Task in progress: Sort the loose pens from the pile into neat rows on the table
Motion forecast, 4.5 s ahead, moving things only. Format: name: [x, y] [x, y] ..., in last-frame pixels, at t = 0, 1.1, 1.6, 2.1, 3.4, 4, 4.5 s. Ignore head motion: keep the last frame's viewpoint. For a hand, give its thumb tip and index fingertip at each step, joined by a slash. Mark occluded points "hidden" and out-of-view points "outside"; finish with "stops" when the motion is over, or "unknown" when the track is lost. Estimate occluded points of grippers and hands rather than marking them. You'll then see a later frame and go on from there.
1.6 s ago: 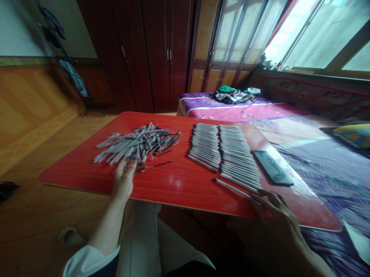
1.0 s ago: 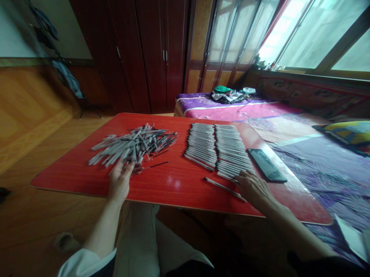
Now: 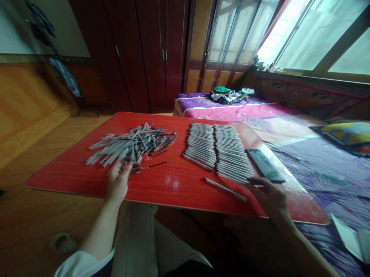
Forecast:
grey pen with black tip: [225, 189] [236, 182] [232, 181] hidden hidden hidden hidden
translucent grey pen barrel: hidden hidden hidden hidden [121, 164] [124, 163] [132, 163]
thin black pen refill: [157, 164] [157, 164] [157, 164] [157, 164] [156, 154] [152, 154] [150, 155]
left hand: [133, 163]/[132, 158] [135, 162]/[133, 158] [142, 166]/[142, 161] [115, 154]/[117, 151] [127, 161]/[124, 156] [127, 162]/[127, 155] [135, 165]/[136, 161]

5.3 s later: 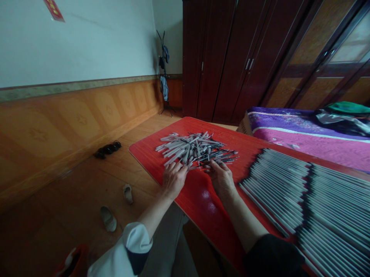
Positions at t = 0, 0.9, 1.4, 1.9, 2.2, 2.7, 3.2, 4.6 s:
translucent grey pen barrel: [184, 167] [171, 161] [170, 159] [179, 161] [185, 161] [188, 162] [189, 165] [190, 161]
left hand: [187, 170]/[189, 168] [174, 161]/[176, 159] [173, 157]/[176, 158] unknown
right hand: [211, 161]/[213, 161] [203, 167]/[202, 166] [196, 160]/[195, 162] [200, 163]/[200, 163] [200, 160]/[199, 160] [197, 162]/[197, 163] [191, 164]/[190, 166] [195, 160]/[194, 158]

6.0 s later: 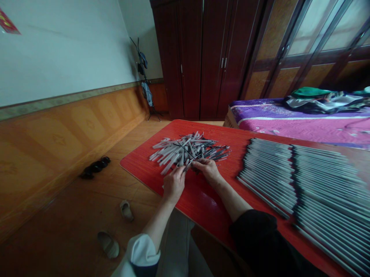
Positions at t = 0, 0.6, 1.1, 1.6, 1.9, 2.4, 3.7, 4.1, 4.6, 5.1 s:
translucent grey pen barrel: [187, 166] [187, 166] [187, 166] [187, 167] [187, 167] [186, 167] [168, 171] stops
left hand: [184, 171]/[186, 166] [184, 171]/[186, 166] [184, 171]/[186, 166] [184, 172]/[186, 166] [184, 172]/[186, 166] [183, 171]/[186, 166] [162, 164]/[165, 166] [159, 166]/[161, 168] [159, 166]/[162, 168] [162, 165]/[165, 167]
right hand: [192, 162]/[192, 165] [194, 159]/[193, 164] [193, 160]/[192, 162] [193, 162]/[192, 163] [192, 162]/[191, 164] [192, 161]/[192, 165] [188, 166]/[187, 166] [183, 174]/[181, 172] [181, 175]/[178, 172] [180, 175]/[181, 176]

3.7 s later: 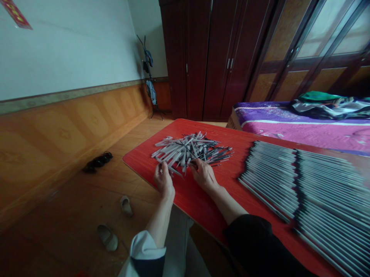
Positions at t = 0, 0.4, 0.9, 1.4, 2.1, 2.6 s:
translucent grey pen barrel: [171, 168] [170, 168] [171, 169] [172, 169] [176, 170] [235, 190]
right hand: [190, 165]/[189, 165] [185, 172]/[182, 171] [182, 173]/[180, 171] [182, 173]/[182, 175] [182, 175]/[181, 176] [249, 201]/[247, 206]

